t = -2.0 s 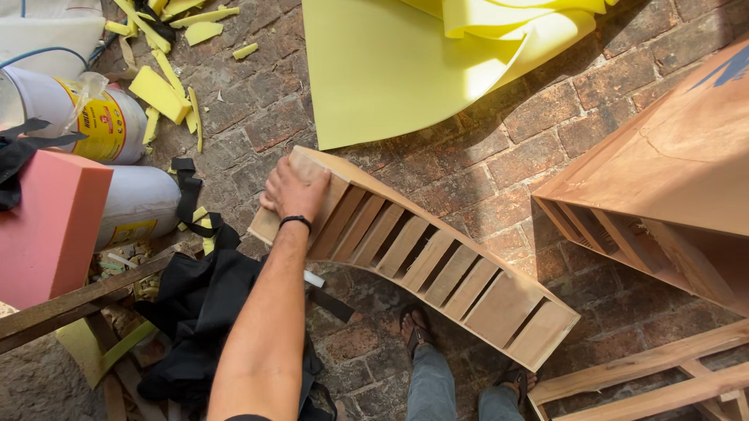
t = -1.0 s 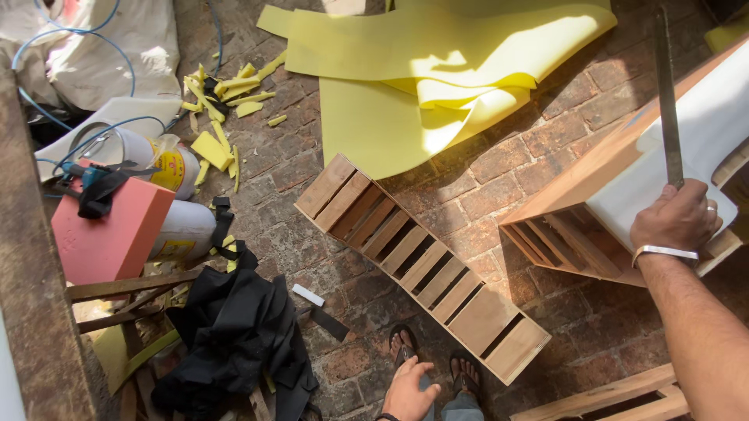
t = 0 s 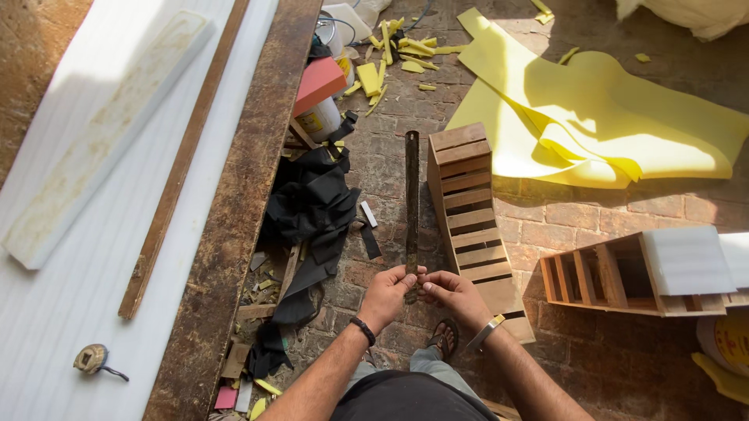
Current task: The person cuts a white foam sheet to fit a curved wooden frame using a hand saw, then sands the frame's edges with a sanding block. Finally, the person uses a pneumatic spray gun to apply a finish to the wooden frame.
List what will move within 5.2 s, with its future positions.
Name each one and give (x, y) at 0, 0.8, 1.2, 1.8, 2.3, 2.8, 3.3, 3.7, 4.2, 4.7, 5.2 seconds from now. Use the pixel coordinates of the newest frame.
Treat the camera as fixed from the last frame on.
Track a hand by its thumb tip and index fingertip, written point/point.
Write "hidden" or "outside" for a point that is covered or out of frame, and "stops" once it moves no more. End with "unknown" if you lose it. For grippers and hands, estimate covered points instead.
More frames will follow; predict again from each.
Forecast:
long metal saw blade: (412, 216) (179, 247) (148, 266) (140, 272) stops
left hand: (411, 274)/(421, 271) (192, 295)/(189, 287) (169, 303)/(169, 296) (151, 378)/(154, 370) outside outside outside outside outside outside outside
right hand: (428, 284)/(421, 281) (247, 295)/(252, 313) (237, 297)/(249, 320) (227, 360)/(232, 358) outside outside outside outside outside outside outside

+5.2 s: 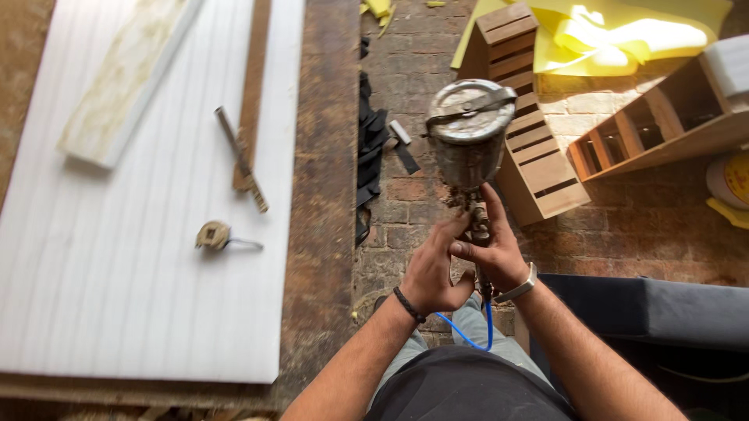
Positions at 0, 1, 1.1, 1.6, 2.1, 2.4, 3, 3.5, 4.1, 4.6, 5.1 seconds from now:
metal spray gun with canister: (470, 152) (704, 68) (697, 52) outside outside outside outside outside outside outside outside
blue air hose: (470, 341) (561, 226) (542, 203) (523, 178) (517, 169) (476, 133) (470, 84) (451, 92) (452, 90) (454, 88) (451, 96)
left hand: (464, 265)/(461, 215) (577, 159)/(579, 155) (563, 148)/(565, 145) (532, 157)/(535, 153) (459, 189)/(443, 194) (445, 135)/(427, 146) (463, 93)/(436, 101) (449, 100)/(436, 107) (451, 97)/(441, 106) (451, 96)/(442, 104) (445, 107)/(440, 113)
right hand: (458, 246)/(479, 184) (613, 154)/(636, 132) (613, 146)/(640, 130) (605, 86)/(623, 71) (604, 24)/(616, 7) (580, 39)/(594, 17) (565, 26)/(577, 15) (554, 13)/(565, 8) (551, 21)/(558, 18) (553, 19)/(563, 17) (556, 25)/(562, 27)

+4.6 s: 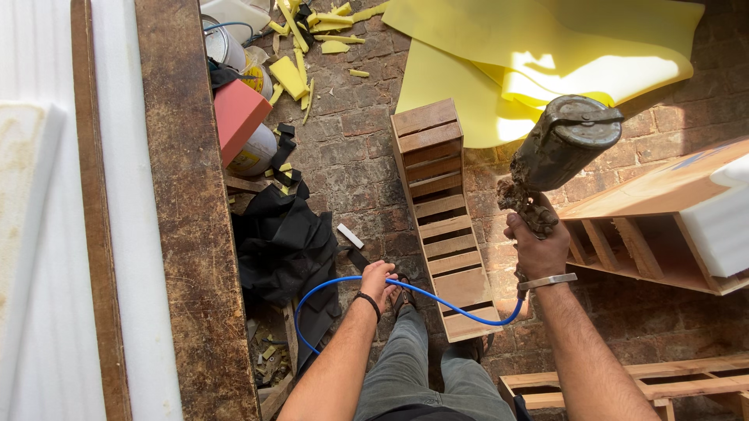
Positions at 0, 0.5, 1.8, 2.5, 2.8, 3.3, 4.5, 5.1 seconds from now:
metal spray gun with canister: (555, 154) (560, 160) (565, 208) (574, 248) (572, 250) (567, 271) (560, 288) (576, 295)
blue air hose: (389, 282) (387, 289) (394, 316) (412, 351) (414, 341) (415, 332) (414, 348) (415, 352)
left hand: (391, 264)/(385, 261) (388, 274)/(386, 271) (405, 314)/(400, 301) (421, 347)/(416, 334) (423, 342)/(425, 329) (434, 350)/(444, 339) (434, 358)/(441, 349) (437, 362)/(444, 354)
right hand: (511, 216)/(527, 198) (516, 222)/(527, 213) (526, 261)/(544, 240) (536, 294)/(553, 269) (536, 300)/(552, 276) (531, 318)/(543, 298) (533, 334)/(547, 311) (542, 340)/(559, 317)

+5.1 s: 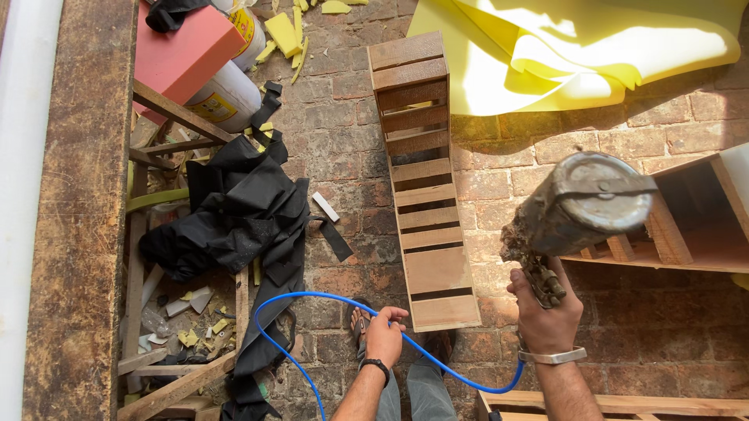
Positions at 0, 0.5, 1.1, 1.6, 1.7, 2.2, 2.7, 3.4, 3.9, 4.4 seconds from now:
metal spray gun with canister: (565, 216) (556, 253) (557, 258) (586, 288) (581, 288) (570, 318) (591, 302) (578, 318) (583, 333) (596, 343)
blue air hose: (369, 309) (369, 326) (362, 337) (358, 346) (360, 344) (370, 372) (379, 371) (389, 376) (389, 381) (389, 385)
left hand: (394, 323)/(403, 315) (395, 339)/(405, 329) (387, 351)/(397, 342) (384, 359)/(394, 351) (385, 364)/(396, 355) (399, 384)/(408, 374) (408, 388)/(416, 379) (422, 398)/(431, 390) (423, 404)/(432, 395) (422, 406)/(431, 398)
right hand: (515, 276)/(541, 251) (512, 308)/(533, 282) (508, 320)/(533, 294) (522, 340)/(551, 317) (524, 349)/(554, 326) (525, 369)/(546, 344) (542, 363)/(565, 334) (540, 387)/(566, 355) (542, 399)/(571, 366) (551, 406)/(581, 379)

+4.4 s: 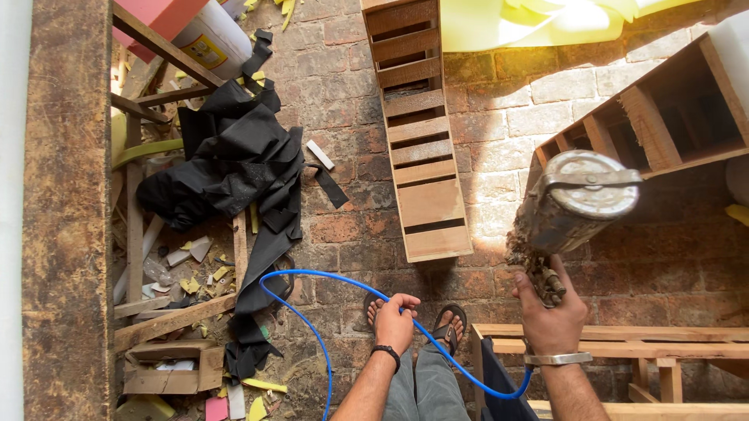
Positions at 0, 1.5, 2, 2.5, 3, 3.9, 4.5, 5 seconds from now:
metal spray gun with canister: (564, 216) (558, 249) (560, 276) (550, 314) (570, 352) (536, 352) (563, 359) (553, 352)
blue air hose: (377, 292) (384, 301) (382, 314) (362, 339) (364, 351) (366, 352) stops
left hand: (408, 310)/(416, 303) (416, 325)/(426, 317) (413, 337)/(425, 329) (393, 366)/(406, 359) (393, 376)/(406, 369) (395, 384)/(409, 376) stops
right hand: (520, 277)/(551, 255) (517, 311)/(543, 287) (517, 334)/(540, 310) (498, 371)/(528, 346) (512, 397)/(542, 376) (493, 407)/(518, 381) (509, 408)/(540, 387) (504, 405)/(529, 380)

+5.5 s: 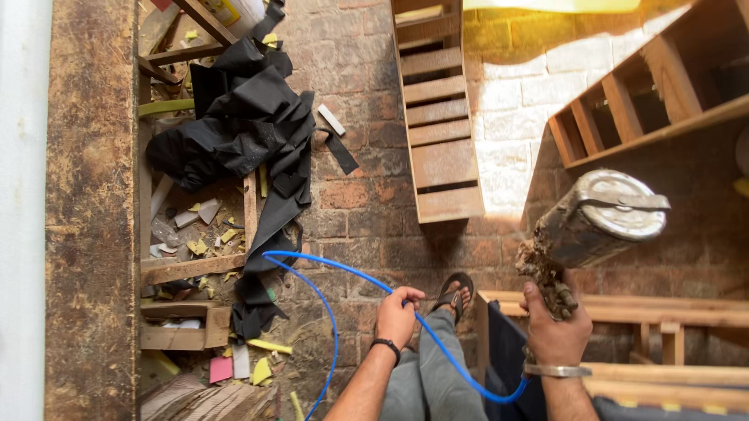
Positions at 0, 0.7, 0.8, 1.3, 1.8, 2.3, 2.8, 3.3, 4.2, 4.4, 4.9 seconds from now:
metal spray gun with canister: (584, 232) (587, 97) (587, 85) (567, 4) outside outside outside (582, 55) (677, 203) (671, 198) (581, 172)
blue air hose: (377, 282) (384, 227) (383, 224) (374, 170) (364, 138) (366, 129) (362, 139) (364, 164) (371, 248) (365, 248) (347, 250)
left hand: (412, 304)/(425, 296) (416, 239)/(424, 231) (416, 233)/(425, 225) (403, 177)/(410, 172) (391, 141)/(397, 136) (392, 130)/(396, 127) (386, 141)/(392, 138) (398, 172)/(400, 169) (409, 258)/(387, 243) (405, 264)/(387, 247) (387, 264)/(379, 252)
right hand: (534, 288)/(552, 275) (540, 163)/(565, 141) (538, 149)/(562, 126) (511, 74)/(540, 54) outside outside outside (519, 112)/(536, 100) (598, 274)/(615, 249) (590, 276)/(618, 242) (521, 248)/(549, 221)

